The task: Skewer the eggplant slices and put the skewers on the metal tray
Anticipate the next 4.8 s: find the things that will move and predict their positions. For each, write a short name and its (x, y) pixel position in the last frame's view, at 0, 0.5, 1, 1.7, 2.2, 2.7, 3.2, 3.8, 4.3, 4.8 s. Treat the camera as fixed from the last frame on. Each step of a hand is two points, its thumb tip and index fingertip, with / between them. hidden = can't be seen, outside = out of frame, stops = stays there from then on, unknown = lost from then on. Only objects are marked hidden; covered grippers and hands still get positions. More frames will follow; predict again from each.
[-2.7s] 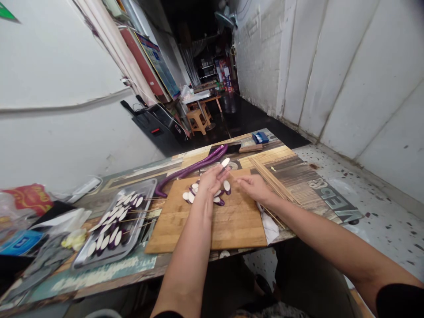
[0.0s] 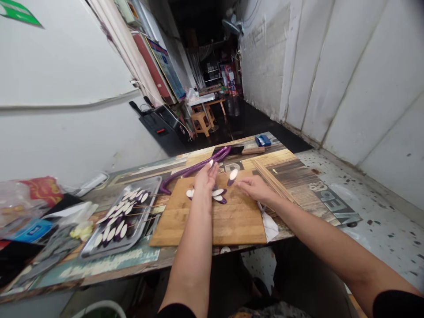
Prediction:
bamboo skewer: (229, 178) (229, 177) (230, 177) (232, 175) (235, 169) (242, 166) (243, 167) (242, 166) (232, 174) (231, 175)
eggplant slice: (233, 176) (233, 176) (234, 176) (235, 173) (238, 167) (245, 165) (246, 165) (244, 164) (235, 172) (235, 172)
eggplant slice: (211, 164) (211, 163) (213, 164) (222, 164) (231, 167) (237, 165) (239, 165) (237, 163) (227, 172) (226, 173)
eggplant slice: hidden hidden hidden hidden hidden hidden hidden (225, 161) (219, 158) (217, 158)
left hand: (210, 165)/(209, 161) (211, 164)/(210, 162) (212, 164)/(211, 162) (223, 164)/(222, 163) (228, 161)/(229, 162) (223, 187)/(222, 186) (219, 195)/(223, 193) (223, 161)/(219, 160) (215, 160)/(214, 160) (214, 161)/(213, 160)
right hand: (235, 183)/(234, 189) (236, 183)/(234, 189) (237, 182)/(237, 191) (239, 180)/(234, 183) (243, 175)/(236, 176) (246, 173)/(241, 175) (246, 173)/(241, 177) (246, 173)/(240, 173) (238, 180)/(234, 182) (238, 181)/(233, 183)

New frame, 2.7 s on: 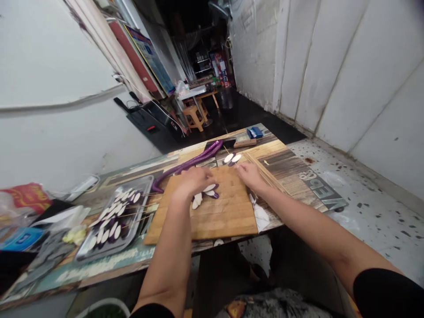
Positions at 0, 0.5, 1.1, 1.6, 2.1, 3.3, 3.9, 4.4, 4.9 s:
bamboo skewer: (233, 160) (234, 160) (232, 160) (223, 169) (222, 169) (220, 173) (221, 173) stops
eggplant slice: (236, 159) (237, 159) (235, 158) (226, 166) stops
eggplant slice: (228, 159) (229, 159) (227, 158) (217, 167) (217, 168) (216, 171) (216, 172) (218, 170) (219, 169)
eggplant slice: hidden hidden (216, 156) (210, 153) (207, 153) (207, 154) (207, 153) (210, 152) (212, 153)
left hand: (214, 182)/(213, 181) (211, 190)/(215, 188) (213, 156)/(209, 155) (206, 156)/(205, 156) (204, 157)/(203, 156) (203, 156)/(203, 156) (204, 156)/(203, 156) (207, 156)/(206, 156) (210, 156)/(209, 156)
right hand: (237, 166)/(232, 169) (237, 166)/(233, 171) (237, 166)/(232, 167) (229, 174)/(225, 177) (229, 175)/(225, 178) (228, 177)/(223, 179) (228, 178)/(222, 179) (230, 177)/(225, 179) (230, 175)/(226, 177)

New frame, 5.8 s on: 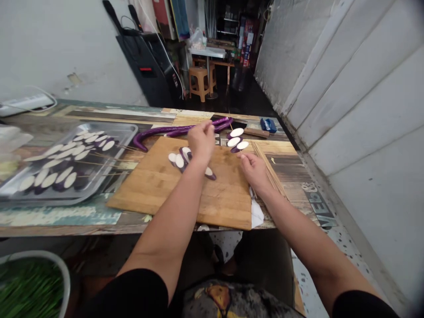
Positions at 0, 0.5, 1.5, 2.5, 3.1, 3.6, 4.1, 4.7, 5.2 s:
bamboo skewer: (237, 147) (239, 143) (234, 148) (229, 151) (230, 152) (229, 153) (230, 152) stops
eggplant slice: (242, 146) (243, 144) (239, 147) (235, 150) (235, 150) (234, 151) (235, 150) stops
eggplant slice: (233, 142) (236, 140) (230, 144) (226, 148) (225, 149) (224, 149) (225, 149) stops
eggplant slice: (237, 133) (239, 132) (233, 133) (227, 137) (226, 138) (226, 138) (227, 138) (229, 138) (231, 136)
left hand: (215, 125)/(216, 123) (209, 174)/(216, 170) (218, 123)/(216, 120) (213, 125)/(211, 125) (213, 125)/(210, 125) (213, 125)/(209, 125) (214, 125)/(212, 125) (221, 127)/(219, 126) (225, 130)/(223, 128)
right hand: (243, 155)/(237, 155) (242, 153)/(236, 154) (239, 157)/(233, 158) stops

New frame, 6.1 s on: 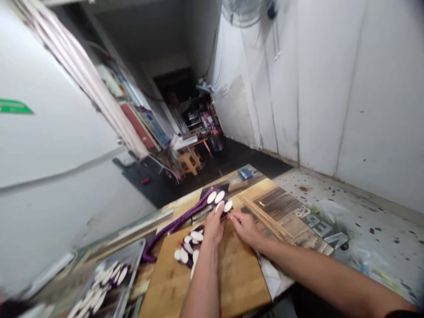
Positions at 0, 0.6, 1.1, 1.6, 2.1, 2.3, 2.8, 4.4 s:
bamboo skewer: (224, 209) (224, 208) (226, 211) (223, 217) (223, 218) (223, 220) (225, 211) (224, 211)
eggplant slice: (228, 207) (229, 207) (230, 209) (227, 213) (227, 214) (226, 216) (229, 209) (228, 208)
eggplant slice: (220, 207) (221, 204) (223, 208) (220, 216) (219, 217) (218, 219) (221, 210) (220, 209)
eggplant slice: (219, 197) (220, 196) (221, 198) (216, 203) (217, 207) (216, 209) (221, 199) (220, 199)
eggplant slice: (211, 198) (212, 197) (214, 199) (209, 205) (208, 206) (207, 208) (212, 201) (212, 201)
left hand: (225, 202)/(227, 202) (225, 203)/(225, 202) (225, 205)/(224, 205) (216, 202)/(218, 201) (207, 201)/(211, 202) (209, 203)/(210, 203) (200, 208)/(200, 205) (200, 210)/(198, 205)
right hand: (232, 216)/(228, 220) (231, 216)/(231, 224) (232, 219)/(232, 228) (230, 222)/(227, 226) (229, 222)/(226, 228) (229, 224)/(225, 229) (232, 217)/(227, 220) (231, 217)/(228, 222)

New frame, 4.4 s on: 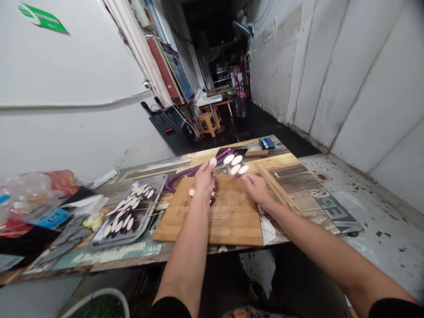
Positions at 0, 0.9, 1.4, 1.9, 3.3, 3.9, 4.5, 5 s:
eggplant slice: (229, 159) (231, 155) (233, 153) (229, 153) (220, 160) (221, 162) (225, 160) (225, 159)
eggplant slice: (213, 163) (236, 187) stops

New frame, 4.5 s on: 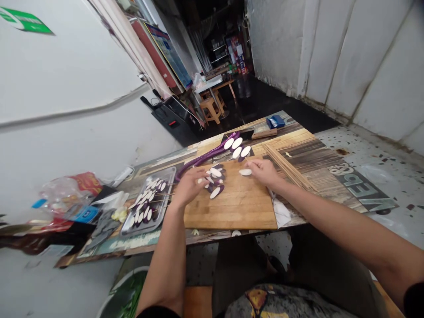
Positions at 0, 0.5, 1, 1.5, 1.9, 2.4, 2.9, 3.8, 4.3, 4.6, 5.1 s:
bamboo skewer: (240, 155) (241, 154) (231, 168) stops
eggplant slice: (245, 152) (245, 151) (235, 163) stops
eggplant slice: (237, 153) (237, 152) (227, 165) (228, 165) (228, 166) (227, 165) (228, 165) (230, 164) (229, 164) (228, 163) (227, 166)
eggplant slice: (237, 143) (237, 142) (223, 156) (224, 155) (224, 156) (224, 155) (225, 155) (227, 154) (227, 154) (226, 152) (224, 156)
eggplant slice: (229, 144) (229, 143) (214, 158) (216, 158) (216, 159) (215, 157) (217, 158) (218, 156) (219, 156) (218, 154) (216, 159)
right hand: (249, 163)/(244, 169) (249, 163)/(245, 169) (243, 173)/(240, 179) stops

